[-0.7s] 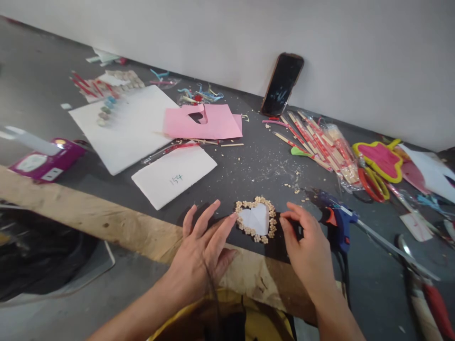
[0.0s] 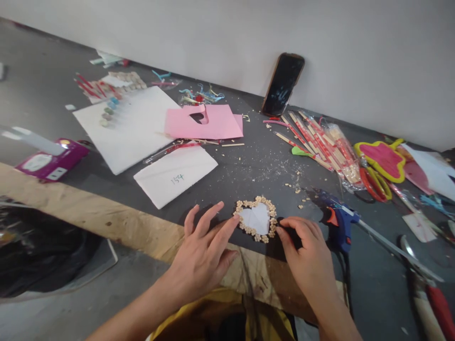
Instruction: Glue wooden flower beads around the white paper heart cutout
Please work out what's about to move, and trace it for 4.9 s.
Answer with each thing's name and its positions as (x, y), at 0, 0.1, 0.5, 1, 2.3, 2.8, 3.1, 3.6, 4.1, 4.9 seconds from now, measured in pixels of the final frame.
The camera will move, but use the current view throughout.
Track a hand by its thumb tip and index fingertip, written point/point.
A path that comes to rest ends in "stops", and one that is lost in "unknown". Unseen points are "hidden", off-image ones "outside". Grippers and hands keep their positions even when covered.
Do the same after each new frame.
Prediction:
left hand: (231, 245)/(239, 219) (231, 244)/(239, 219) (232, 246)/(239, 219) (232, 246)/(240, 219) (234, 186)/(253, 178) (239, 189)/(252, 176) (240, 190)/(252, 178) (241, 191)/(253, 180) (247, 192)/(256, 194) (250, 186)/(260, 189)
right hand: (281, 227)/(281, 225) (283, 228)/(284, 223) (268, 243)/(272, 234) (270, 241)/(269, 236) unknown

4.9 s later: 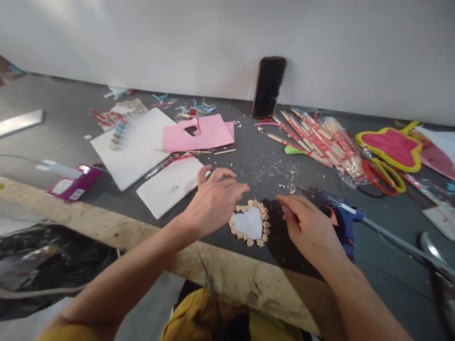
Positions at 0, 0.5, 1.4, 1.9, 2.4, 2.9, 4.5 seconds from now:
blue hot glue gun: (341, 212) (341, 212) (341, 212) (341, 212) (341, 212) (350, 215) (321, 237)
left hand: (236, 191)/(248, 192) (244, 202)/(263, 205) (241, 216)/(266, 215) (239, 217)/(265, 214) (239, 217)/(266, 213) (238, 216)/(265, 213) (240, 208)/(263, 210)
right hand: (287, 206)/(276, 198) (284, 205)/(283, 211) (293, 237)/(276, 221) (288, 234)/(270, 215) (324, 228)/(333, 222) (345, 231)/(356, 223) (309, 251)/(304, 248)

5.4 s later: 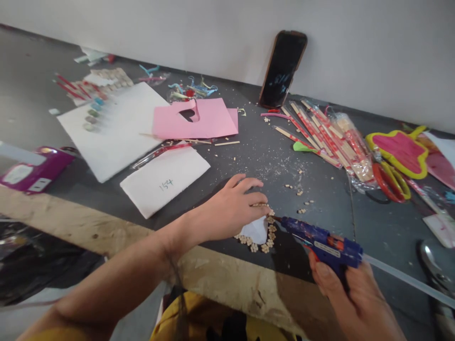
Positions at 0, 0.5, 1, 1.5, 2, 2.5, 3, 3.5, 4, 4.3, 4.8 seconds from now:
blue hot glue gun: (331, 249) (345, 250) (353, 234) (349, 230) stops
left hand: (245, 210)/(268, 212) (246, 209)/(268, 212) (246, 210)/(269, 212) (254, 213)/(266, 213) (254, 213)/(266, 213) (255, 214)/(265, 214) (255, 214)/(265, 214) (250, 212)/(270, 217) (262, 219)/(274, 222) (259, 218)/(273, 223) (254, 218)/(273, 223)
right hand: (319, 268)/(314, 252) (335, 260)/(322, 252) (351, 244)/(360, 253) (270, 220)/(280, 220) (271, 221)/(278, 222) (271, 219)/(277, 220) (271, 219)/(278, 219) (285, 220)/(281, 214) (308, 243)/(301, 234) (330, 250)/(339, 244) (346, 245)/(356, 242)

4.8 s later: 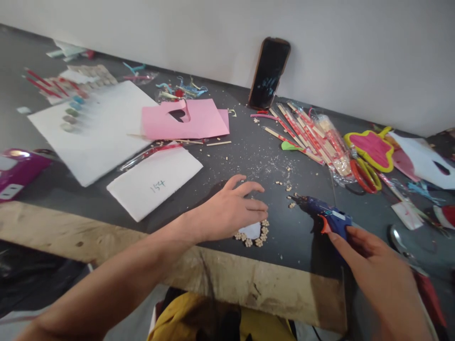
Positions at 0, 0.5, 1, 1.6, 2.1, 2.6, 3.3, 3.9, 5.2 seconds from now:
blue hot glue gun: (334, 218) (331, 233) (326, 251) (323, 250) (322, 250) (329, 248) (329, 229) stops

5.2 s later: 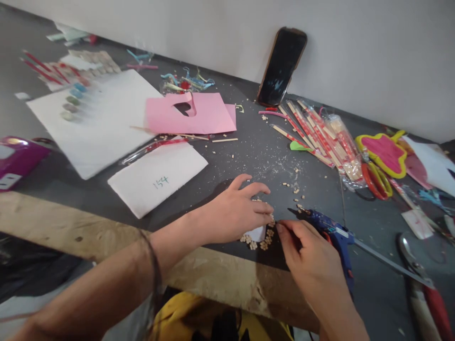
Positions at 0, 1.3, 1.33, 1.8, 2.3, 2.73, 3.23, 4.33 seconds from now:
blue hot glue gun: (338, 235) (338, 235) (338, 235) (338, 235) (343, 238) (347, 242) hidden (328, 239)
right hand: (282, 226)/(277, 226) (287, 231)/(282, 222) (291, 232)/(287, 223) (330, 249)/(343, 252) (336, 256)/(343, 253) (332, 258)/(335, 241) unknown

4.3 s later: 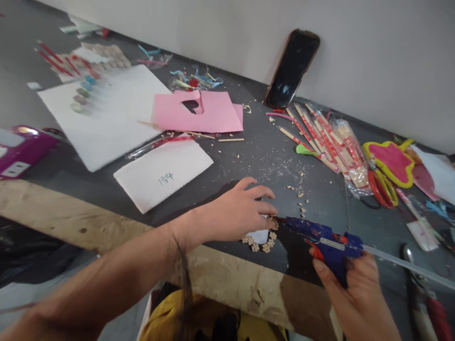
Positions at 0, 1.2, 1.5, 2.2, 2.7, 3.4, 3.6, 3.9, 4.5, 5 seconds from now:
blue hot glue gun: (332, 246) (334, 250) (338, 247) (348, 239) stops
left hand: (255, 222)/(272, 227) (254, 222)/(273, 227) (253, 222)/(272, 227) (253, 223)/(273, 227) (253, 221)/(271, 227) (252, 216)/(278, 223) (256, 201)/(277, 205) (268, 187)/(274, 186) (253, 177)/(267, 171) (255, 176)/(267, 170)

